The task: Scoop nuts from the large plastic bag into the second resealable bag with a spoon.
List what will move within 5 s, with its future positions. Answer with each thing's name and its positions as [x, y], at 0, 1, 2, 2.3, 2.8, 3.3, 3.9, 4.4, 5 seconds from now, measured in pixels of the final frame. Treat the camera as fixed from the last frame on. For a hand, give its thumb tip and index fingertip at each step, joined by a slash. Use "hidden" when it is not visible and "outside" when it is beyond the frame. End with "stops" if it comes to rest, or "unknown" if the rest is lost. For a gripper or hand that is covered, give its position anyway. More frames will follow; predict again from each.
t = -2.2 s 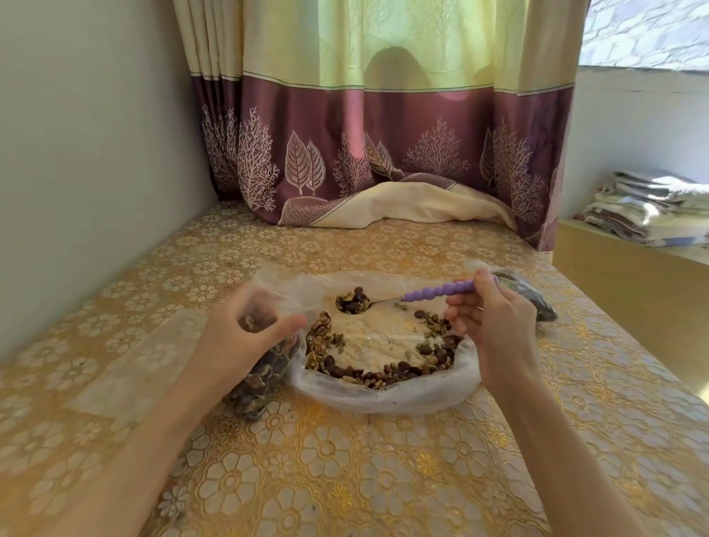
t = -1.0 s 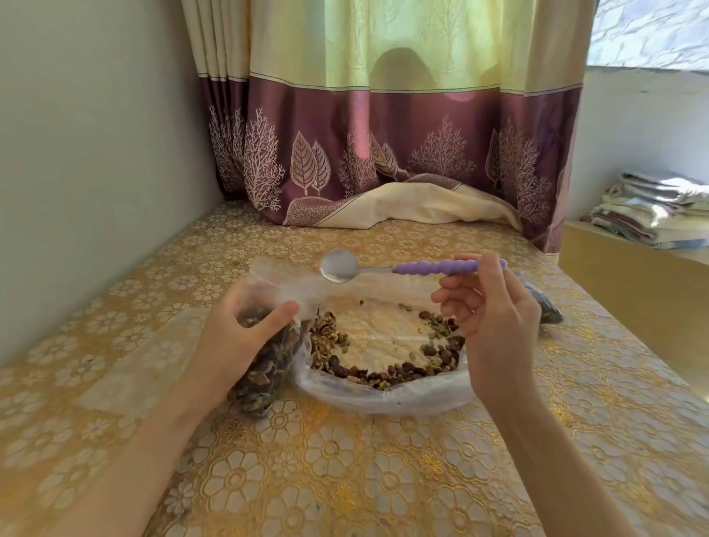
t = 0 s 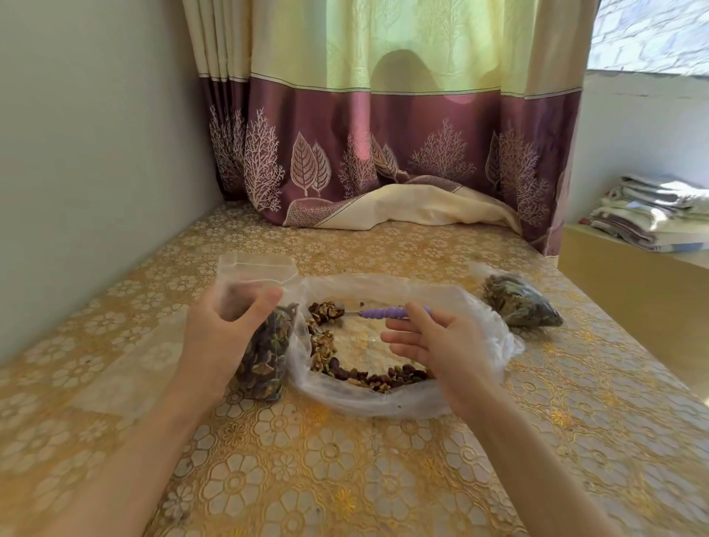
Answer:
metal spoon with purple handle: [366, 313] [370, 274] [443, 298] [483, 311] [468, 335] [467, 327] [438, 263] [310, 201] [435, 278]
clear resealable bag of nuts: [261, 338] [274, 358] [275, 356] [274, 357] [276, 355] [277, 355] [278, 356] [267, 343] [265, 341]
left hand: [279, 293]/[273, 283] [316, 327]/[300, 297] [309, 321]/[294, 299] [307, 321]/[294, 300] [307, 319]/[293, 301] [308, 321]/[294, 301] [315, 325]/[302, 305] [298, 302]/[278, 290] [288, 325]/[282, 293]
right hand: [404, 297]/[384, 311] [444, 263]/[407, 278] [510, 262]/[478, 279] [548, 266]/[519, 286] [506, 278]/[490, 309] [527, 279]/[500, 304] [506, 216]/[481, 241] [356, 120]/[338, 161] [481, 220]/[462, 249]

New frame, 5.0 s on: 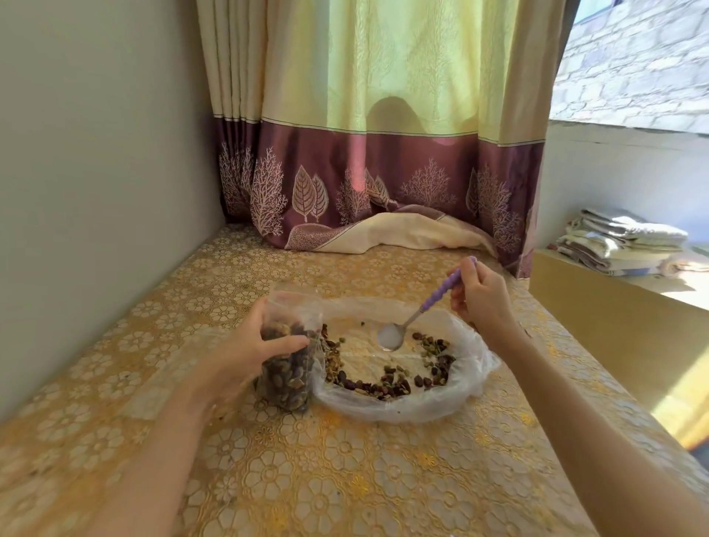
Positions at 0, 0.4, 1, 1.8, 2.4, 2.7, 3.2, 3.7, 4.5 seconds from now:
metal spoon with purple handle: [427, 304] [447, 337] [432, 358] [395, 259] [339, 255] [385, 273] [439, 328] [432, 350] [395, 354]
left hand: [311, 345]/[300, 317] [291, 364]/[295, 321] [304, 376]/[291, 321] [312, 369]/[303, 330] [311, 368]/[292, 328] [310, 365]/[291, 325] [309, 366]/[292, 330] stops
right hand: [464, 258]/[449, 281] [485, 294]/[470, 316] [477, 315]/[461, 340] [449, 216]/[427, 240] [375, 187]/[361, 225] [440, 232]/[418, 256] [484, 288]/[465, 308] [477, 306]/[460, 332] [437, 315]/[422, 338]

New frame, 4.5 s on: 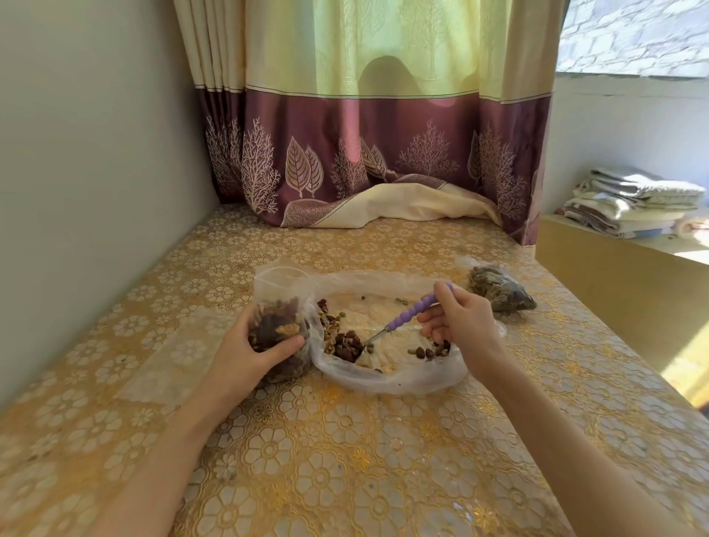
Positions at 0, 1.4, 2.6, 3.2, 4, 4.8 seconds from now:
metal spoon with purple handle: [393, 324] [341, 243] [386, 314] [387, 316] [327, 252] [395, 277]
clear resealable bag of nuts: [280, 331] [279, 328] [274, 330] [275, 329] [273, 328] [264, 325]
left hand: [306, 340]/[287, 305] [302, 336]/[285, 302] [297, 331]/[281, 302] [298, 329]/[280, 302] [298, 332]/[280, 297] [291, 325]/[269, 292]
right hand: [437, 282]/[421, 308] [394, 197]/[371, 224] [432, 274]/[416, 298] [439, 289]/[417, 309] [384, 210]/[361, 240] [450, 236]/[428, 263]

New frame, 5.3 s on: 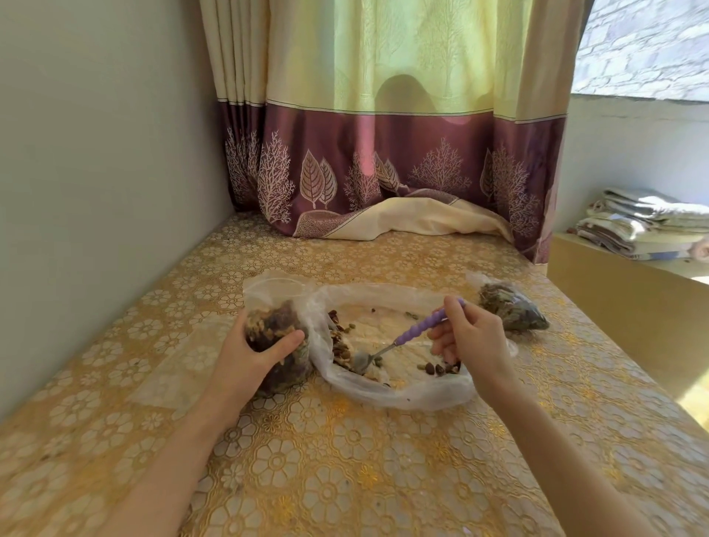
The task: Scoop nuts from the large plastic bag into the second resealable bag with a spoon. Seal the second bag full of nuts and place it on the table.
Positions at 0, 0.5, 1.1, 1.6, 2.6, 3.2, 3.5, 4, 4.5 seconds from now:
metal spoon with purple handle: [402, 338] [400, 337] [388, 257] [333, 253] [416, 349] [438, 355] [450, 359] [476, 367] [476, 367]
clear resealable bag of nuts: [277, 338] [279, 339] [279, 340] [276, 340] [295, 365] [376, 402] [374, 402] [371, 416] [365, 408]
left hand: [304, 338]/[283, 306] [306, 340]/[287, 308] [305, 339]/[291, 311] [301, 337]/[286, 306] [319, 348]/[316, 330] [405, 391]/[397, 351] [380, 387]/[383, 358] [367, 392]/[376, 361] [363, 377]/[374, 356]
right hand: [448, 296]/[432, 323] [456, 304]/[433, 326] [457, 225]/[427, 250] [401, 220]/[375, 235] [466, 339]/[462, 361] [385, 358]/[377, 342] [410, 344]/[400, 349] [385, 387]/[379, 368] [385, 381]/[379, 358]

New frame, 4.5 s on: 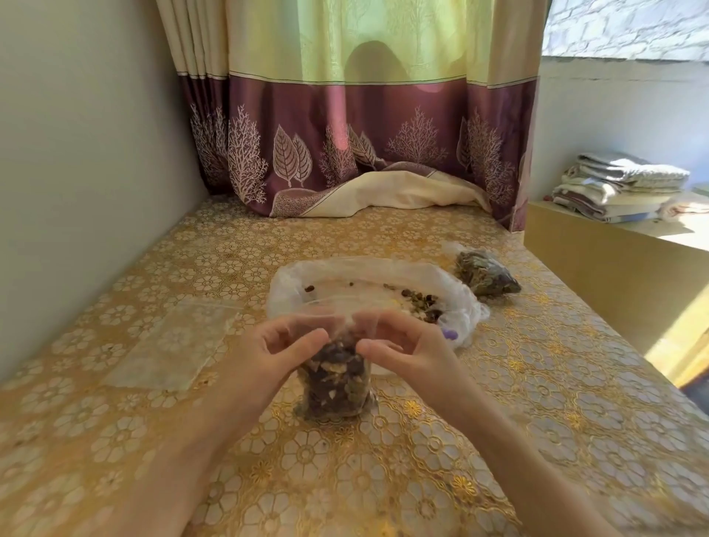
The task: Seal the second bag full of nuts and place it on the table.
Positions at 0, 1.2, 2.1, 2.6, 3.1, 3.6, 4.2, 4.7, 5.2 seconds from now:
clear resealable bag of nuts: [335, 370] [338, 344] stops
left hand: [330, 340]/[342, 321] [305, 296]/[319, 292] [309, 291]/[320, 303] [319, 296]/[324, 303] [333, 303]/[334, 302] [339, 306]/[347, 296] [343, 309]/[345, 308] [317, 298]/[313, 296] [327, 347]/[322, 313]
right hand: [354, 344]/[347, 322] [376, 295]/[356, 302] [367, 295]/[362, 303] [360, 295]/[359, 304] [350, 300]/[351, 304] [341, 305]/[341, 305] [340, 311]/[342, 315] [371, 298]/[364, 302] [382, 294]/[370, 285]

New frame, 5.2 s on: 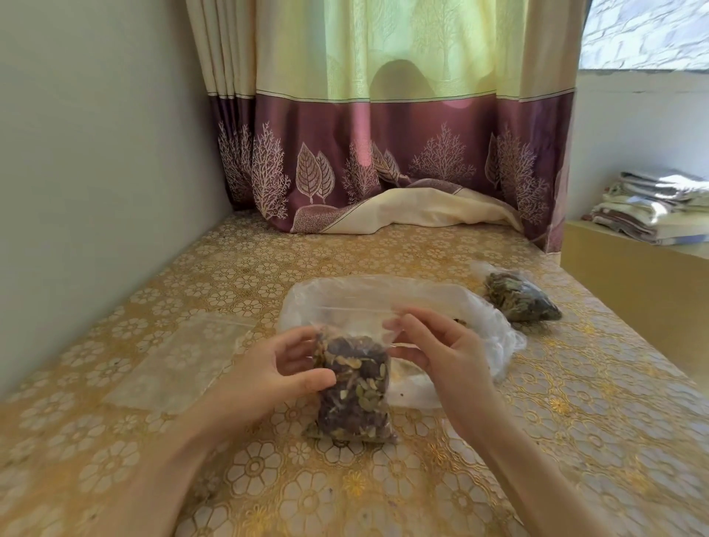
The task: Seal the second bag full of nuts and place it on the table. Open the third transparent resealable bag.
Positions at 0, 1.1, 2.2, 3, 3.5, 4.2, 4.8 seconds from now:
clear resealable bag of nuts: [352, 380] [533, 306] [555, 339] stops
empty clear resealable bag: [181, 363] [172, 363] [312, 306] [299, 332] [296, 337] [294, 343] [314, 340]
left hand: [338, 377]/[336, 336] [261, 341]/[255, 314] [319, 330]/[320, 319] [344, 345]/[343, 364] [340, 353]/[343, 372] [346, 354]/[350, 371] [341, 353]/[334, 379]
right hand: [404, 317]/[389, 306] [521, 305]/[564, 281] [372, 292]/[361, 319] [331, 358]/[351, 377] [338, 362]/[342, 378] [342, 364]/[337, 369] [379, 327]/[374, 341]

